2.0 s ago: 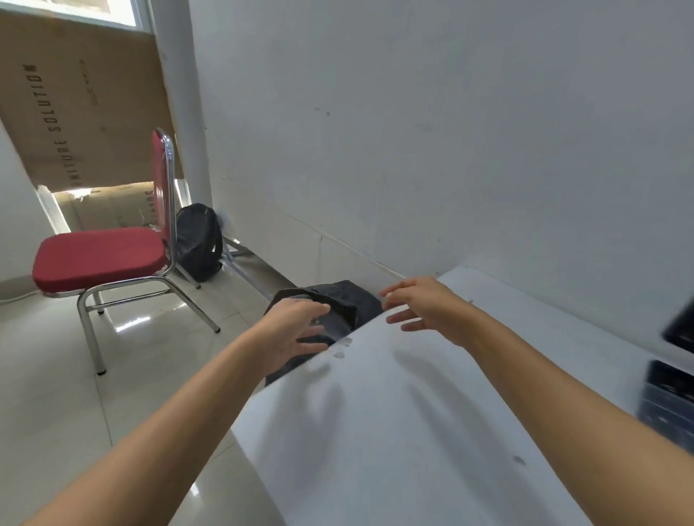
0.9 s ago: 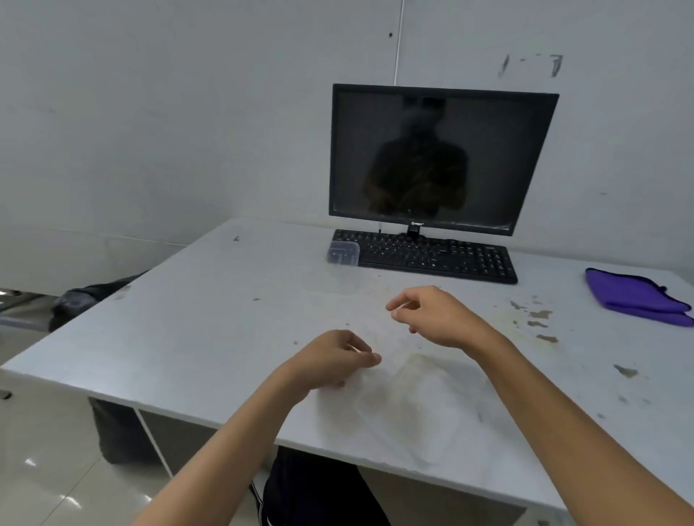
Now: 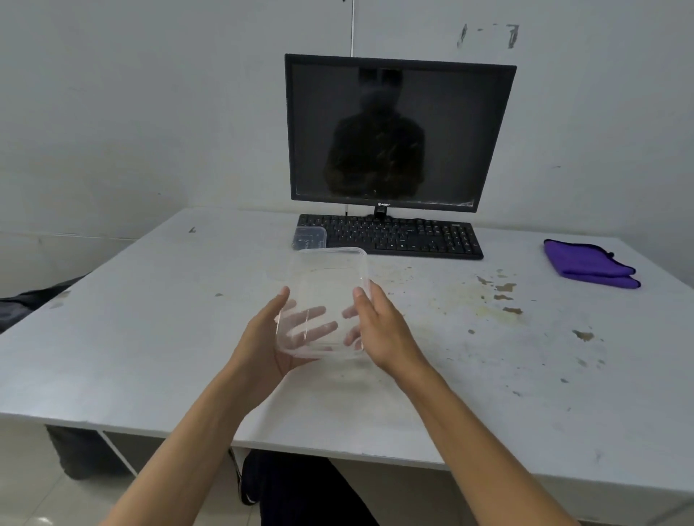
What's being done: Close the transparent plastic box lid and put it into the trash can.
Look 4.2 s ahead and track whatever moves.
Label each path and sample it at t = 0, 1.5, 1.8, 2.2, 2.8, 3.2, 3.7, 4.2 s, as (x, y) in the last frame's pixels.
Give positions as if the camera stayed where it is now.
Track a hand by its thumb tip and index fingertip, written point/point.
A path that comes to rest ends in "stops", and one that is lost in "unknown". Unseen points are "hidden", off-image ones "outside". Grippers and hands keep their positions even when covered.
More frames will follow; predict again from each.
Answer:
transparent plastic box: (323, 304) (252, 297) (259, 296) (259, 291) (256, 290) (254, 289) (249, 278) (216, 299)
transparent plastic lid: (308, 245) (271, 280) (268, 284) (260, 287) (257, 288) (254, 287) (249, 275) (216, 292)
left hand: (289, 289)/(304, 300) (238, 294)/(249, 302) (240, 290)/(255, 298) (238, 288)/(255, 292) (265, 308)/(255, 291) (255, 304)/(253, 294) (253, 306)/(248, 290) (158, 315)/(162, 315)
right hand: (356, 287)/(357, 279) (302, 276)/(297, 263) (298, 276)/(293, 266) (298, 281)/(291, 267) (304, 278)/(293, 264) (301, 278)/(293, 272) (296, 268)/(293, 274) (250, 295)/(250, 299)

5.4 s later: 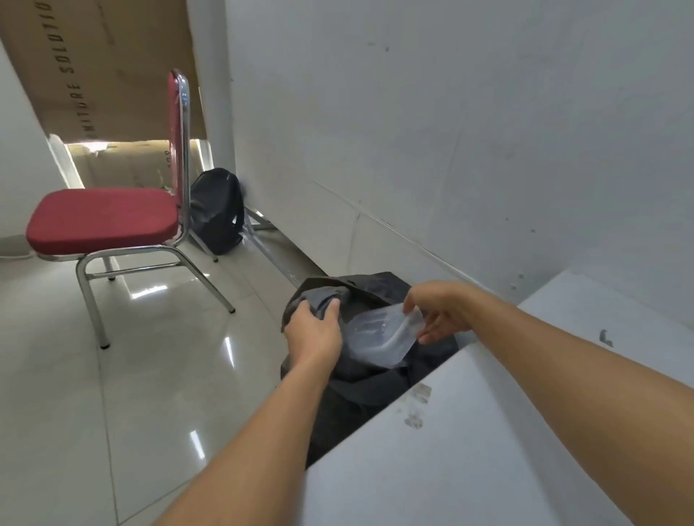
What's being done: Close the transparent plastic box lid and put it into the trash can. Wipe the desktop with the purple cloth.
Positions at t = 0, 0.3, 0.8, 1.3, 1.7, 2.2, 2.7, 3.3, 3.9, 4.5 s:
transparent plastic box: (382, 337) (363, 317) (398, 350) hidden hidden hidden hidden hidden hidden hidden
transparent plastic lid: (382, 329) (368, 310) (400, 345) hidden hidden hidden hidden hidden hidden hidden
dark gray bag: (358, 363) (356, 344) (373, 335) (434, 423) (434, 423) hidden hidden hidden hidden hidden
left hand: (331, 297)/(314, 302) (325, 284)/(321, 273) (379, 310)/(339, 288) outside unknown
right hand: (406, 312)/(414, 309) (385, 319)/(391, 314) (458, 285)/(441, 278) outside unknown

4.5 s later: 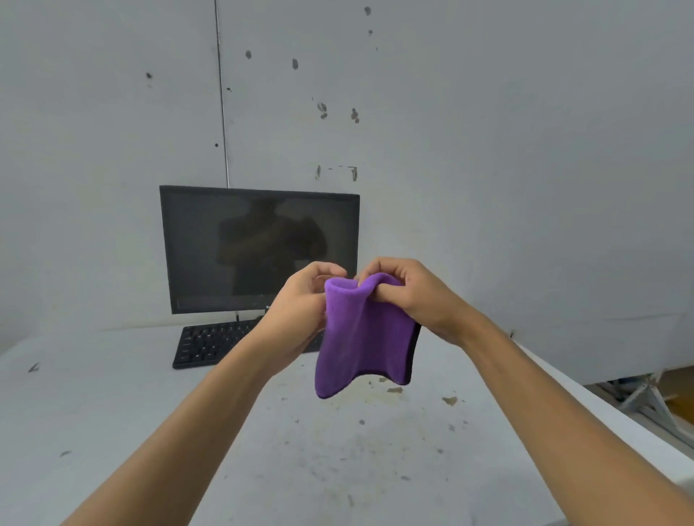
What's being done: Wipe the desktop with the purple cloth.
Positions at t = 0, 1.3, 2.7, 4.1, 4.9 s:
purple cloth: (365, 334) (271, 434) (397, 448) (404, 374) (387, 367)
left hand: (349, 289)/(350, 286) (242, 426)/(255, 407) (313, 415)/(311, 402) (337, 441)/(323, 407) (328, 437)/(320, 405)
right hand: (364, 284)/(358, 292) (245, 463)/(246, 420) (370, 459)/(371, 420) (383, 378)/(388, 361) (366, 372)/(370, 355)

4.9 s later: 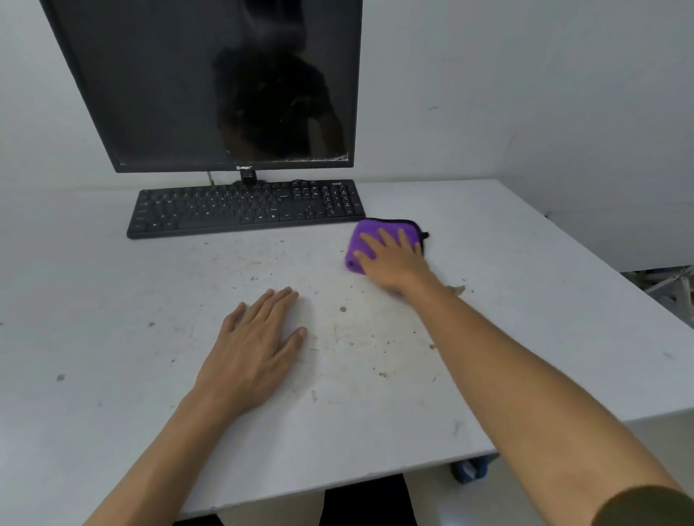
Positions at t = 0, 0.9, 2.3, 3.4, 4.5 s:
purple cloth: (385, 247) (411, 256) (479, 290) (346, 267) (244, 274)
left hand: (297, 325)/(293, 288) (354, 283)/(352, 270) (345, 279)/(349, 256) (236, 293)/(220, 263) (221, 279)/(213, 252)
right hand: (357, 251)/(366, 232) (388, 260)/(392, 241) (469, 305)/(459, 282) (324, 274)/(319, 247) (219, 316)/(214, 275)

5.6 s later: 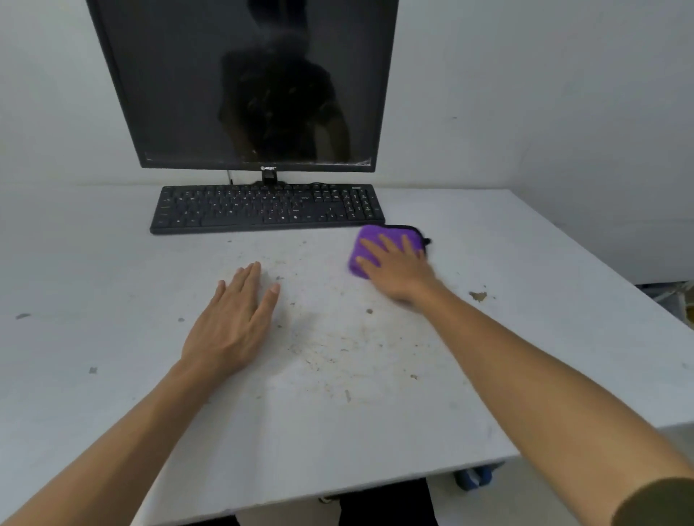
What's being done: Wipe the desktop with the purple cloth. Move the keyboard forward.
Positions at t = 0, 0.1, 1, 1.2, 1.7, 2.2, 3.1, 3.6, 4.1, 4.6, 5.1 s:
purple cloth: (388, 253) (429, 263) (468, 284) (460, 332) (267, 306) (370, 296) (476, 279) (473, 214) stops
black keyboard: (268, 207) (268, 207) (268, 207) (268, 207) (268, 207) (268, 207) (268, 207) (268, 207) (268, 207) (274, 206) (268, 253)
left hand: (271, 290)/(254, 263) (275, 290)/(256, 263) (364, 310)/(341, 279) (328, 319)/(311, 287) (223, 308)/(231, 284) (264, 324)/(267, 299) (463, 264)/(456, 262) (442, 208)/(424, 201) (294, 235)/(284, 227) (183, 214)/(165, 211) (150, 254)/(141, 261)
right hand: (359, 257)/(367, 238) (398, 269)/(407, 249) (438, 287)/(447, 267) (423, 339)/(431, 306) (220, 359)/(226, 304) (348, 304)/(346, 281) (505, 276)/(494, 278) (502, 217)/(502, 221) (389, 232)/(393, 216) (365, 219)/(365, 209) (379, 265)/(386, 252)

